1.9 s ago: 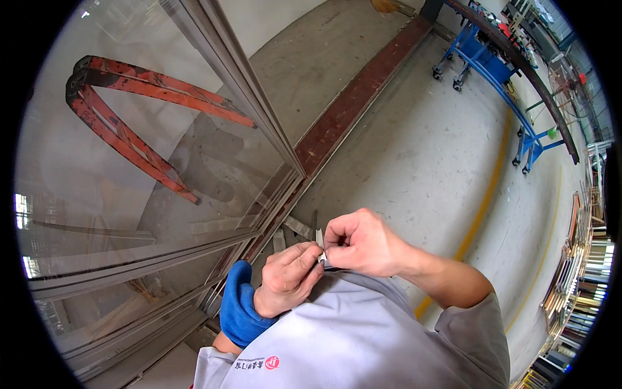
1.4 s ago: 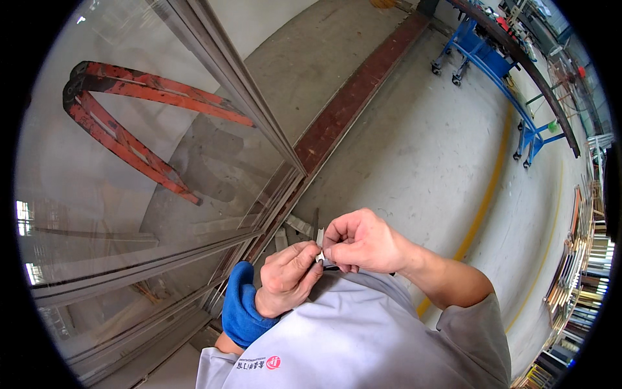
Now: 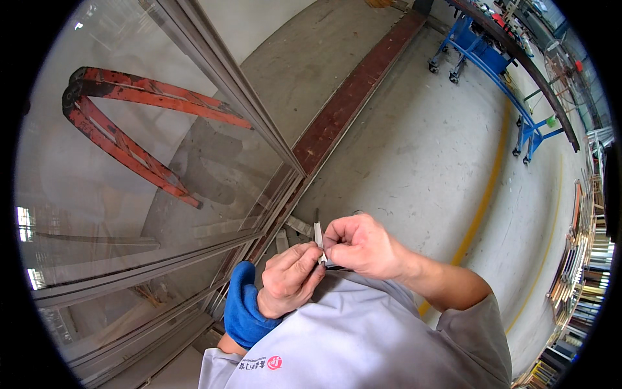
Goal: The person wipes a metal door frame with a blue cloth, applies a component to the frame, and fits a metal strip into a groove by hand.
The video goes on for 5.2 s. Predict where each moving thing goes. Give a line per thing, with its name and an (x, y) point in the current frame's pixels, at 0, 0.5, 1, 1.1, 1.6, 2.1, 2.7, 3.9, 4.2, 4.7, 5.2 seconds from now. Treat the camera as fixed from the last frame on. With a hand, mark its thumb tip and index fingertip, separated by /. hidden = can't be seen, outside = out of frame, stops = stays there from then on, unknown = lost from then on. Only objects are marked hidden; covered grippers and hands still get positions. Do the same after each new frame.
short silver adhesive handle strip: (319, 243) (316, 248) (313, 238) (312, 242) (311, 225) (326, 206) (368, 221) (446, 217) (449, 217) (451, 207) (443, 209)
long dark bar with white end cap: (317, 215) (317, 215) (317, 215) (317, 215) (317, 215) (317, 215) (308, 256) (243, 173) (251, 167) (260, 156) (230, 138)
blue cloth: (241, 310) (249, 318) (249, 315) (250, 315) (244, 311) (248, 305) (243, 300) (233, 258) (234, 252) (237, 244) (240, 234)
left hand: (321, 263)/(322, 248) (310, 257)/(309, 248) (301, 252)/(300, 240) (306, 252)/(303, 242) (267, 229)/(274, 221) (289, 224)/(296, 224) (307, 271)/(326, 251) (267, 182)/(264, 179) (269, 174)/(266, 169) (275, 165)/(272, 159) (249, 155)/(246, 155)
right hand: (329, 251)/(328, 253) (332, 246)/(327, 248) (328, 243)/(332, 249) (324, 243)/(327, 247) (410, 215)/(412, 216) (331, 207)/(331, 218) (387, 211)/(372, 215) (463, 213)/(456, 213) (464, 213)/(457, 213) (464, 202)/(459, 203) (454, 203)/(447, 203)

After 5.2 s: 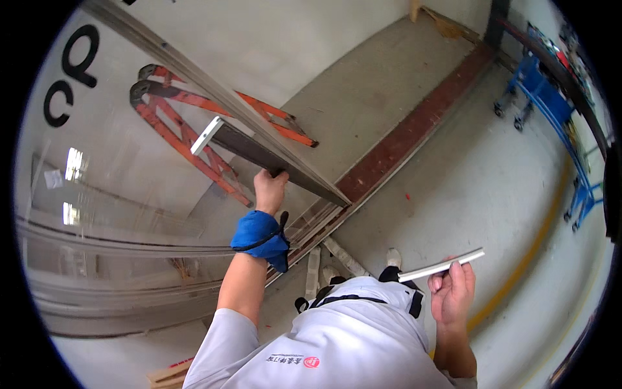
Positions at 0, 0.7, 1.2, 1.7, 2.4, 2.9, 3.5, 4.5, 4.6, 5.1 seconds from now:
short silver adhesive handle strip: (442, 266) (438, 255) (310, 227) (203, 167) hidden hidden hidden hidden hidden hidden
long dark bar with white end cap: (264, 159) (263, 155) (280, 140) (276, 137) (271, 133) (264, 130) (262, 135) (263, 130) (263, 133) (265, 142)
blue cloth: (260, 238) (266, 236) (271, 227) (268, 227) (264, 228) (261, 227) stops
right hand: (456, 263)/(448, 261) (453, 258)/(451, 247) (337, 244)/(348, 219) (261, 191)/(247, 168) (254, 161)/(235, 143) (254, 156)/(234, 139) (249, 150)/(235, 138) (223, 134)/(245, 85) (230, 139)/(251, 92) (258, 159)/(276, 121)

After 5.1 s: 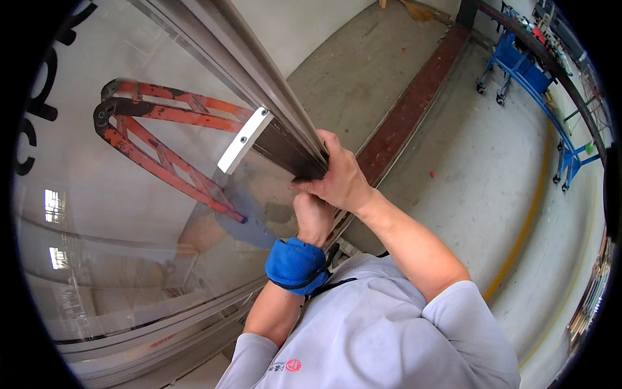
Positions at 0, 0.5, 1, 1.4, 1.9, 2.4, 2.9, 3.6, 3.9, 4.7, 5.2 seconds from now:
long dark bar with white end cap: (287, 156) (283, 137) (288, 146) (296, 155) (290, 132) (297, 155) (291, 157) (315, 148) (352, 205) (337, 264) (334, 276)
blue cloth: (296, 266) (297, 262) (299, 266) (299, 266) (298, 261) (300, 267) (299, 268) (310, 254) (300, 282) (285, 306) (283, 309)
left hand: (324, 181)/(323, 170) (326, 182)/(327, 179) (330, 183)/(332, 180) (331, 185)/(330, 176) (325, 183)/(326, 187) (324, 183)/(325, 173) (329, 188)/(330, 179) (338, 182)/(335, 195) (358, 217)/(355, 198) (349, 257)/(351, 244) (345, 266)/(345, 255)
right hand: (294, 185)/(316, 130) (263, 163)/(291, 86) (264, 165)/(294, 90) (298, 183)/(321, 128) (262, 160)/(292, 77) (282, 177)/(304, 106) (301, 186)/(315, 127) (292, 169)/(274, 139) (319, 202)/(326, 154) (295, 180)/(331, 110) (250, 152)/(304, 36)

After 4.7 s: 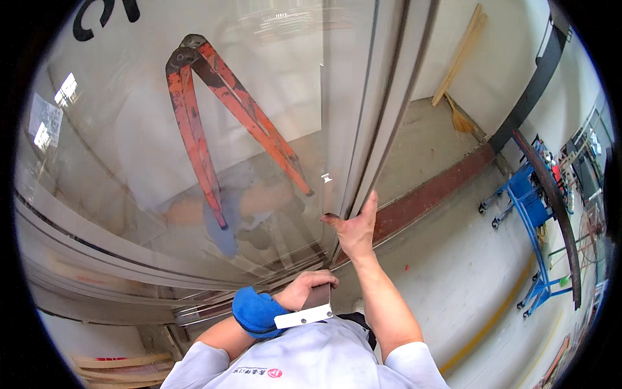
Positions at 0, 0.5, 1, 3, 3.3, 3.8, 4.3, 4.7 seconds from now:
short silver adhesive handle strip: hidden hidden hidden (473, 159) (440, 134) (389, 100) (352, 90) (284, 107)
long dark bar with white end cap: (317, 297) (309, 305) (310, 306) (434, 170) (444, 175) (393, 120) (354, 108) (293, 134)
blue cloth: (257, 312) (253, 314) (264, 314) (470, 191) (477, 189) (434, 140) (399, 128) (344, 156)
metal-framed sliding glass door: (224, 126) (224, 126) (186, 138) (267, 224) stops
left hand: (329, 295)/(335, 285) (322, 301)/(326, 292) (331, 294)/(335, 289) (438, 159)/(432, 155) (445, 161)/(437, 158) (406, 121)/(395, 116) (365, 105)/(352, 103) (303, 124)/(291, 128)
right hand: (320, 218)/(370, 181) (319, 183)/(390, 128) (332, 245)/(364, 210) (474, 156)/(473, 155) (431, 116)/(428, 123) (374, 91)/(373, 99) (342, 86)/(344, 94) (273, 104)/(268, 109)

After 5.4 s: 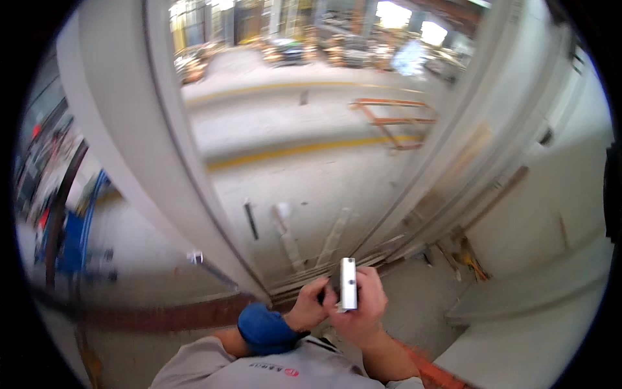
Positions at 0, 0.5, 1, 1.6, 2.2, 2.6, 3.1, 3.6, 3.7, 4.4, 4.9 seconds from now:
short silver adhesive handle strip: (308, 367) (314, 337) (395, 284) (298, 248) (296, 237) (295, 234) (290, 199) (359, 295) (357, 296) (295, 349) (323, 330)
long dark bar with white end cap: (338, 287) (318, 260) (311, 290) (289, 317) (284, 329) (284, 327) (271, 330) (265, 311) (272, 306) (295, 259) (276, 271)
blue cloth: (264, 329) (281, 328) (308, 268) (264, 251) (258, 257) (257, 256) (234, 233) (342, 304) (348, 309) (240, 325) (216, 339)
left hand: (337, 298)/(337, 291) (328, 270)/(324, 269) (324, 296)/(319, 290) (300, 319)/(295, 316) (297, 328)/(291, 323) (296, 329)/(290, 322) (283, 327)/(276, 323) (282, 308)/(275, 299) (287, 304)/(280, 295) (304, 271)/(299, 264) (281, 280)/(280, 265)
right hand: (330, 292)/(343, 276) (306, 333)/(299, 314) (354, 269)/(369, 250) (263, 264)/(254, 255) (260, 251)/(250, 242) (267, 249)/(255, 239) (248, 218)/(241, 211) (348, 296)/(345, 290) (353, 299)/(350, 292) (299, 346)/(271, 337) (292, 364)/(270, 351)

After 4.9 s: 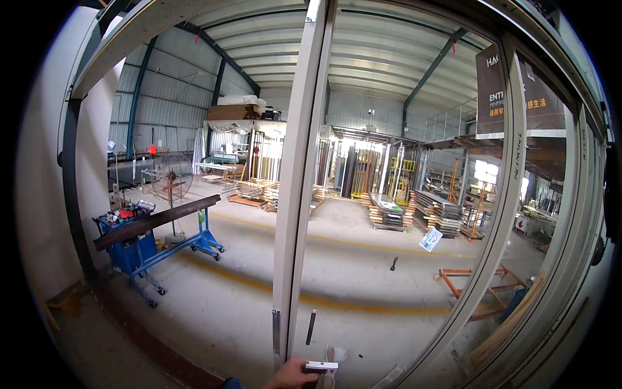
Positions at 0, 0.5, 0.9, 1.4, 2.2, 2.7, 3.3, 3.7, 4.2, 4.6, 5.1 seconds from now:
short silver adhesive handle strip: outside outside outside outside (330, 386) (331, 384) (337, 388) (332, 384) (332, 384) stops
long dark bar with white end cap: (315, 370) outside outside stops
blue cloth: (231, 384) outside outside outside outside outside outside stops
left hand: (315, 377)/(320, 368) outside outside outside/(326, 380) (326, 388)/(334, 381) (329, 387)/(338, 378) stops
right hand: outside outside outside outside (337, 384)/(339, 380) (339, 384)/(341, 381) stops

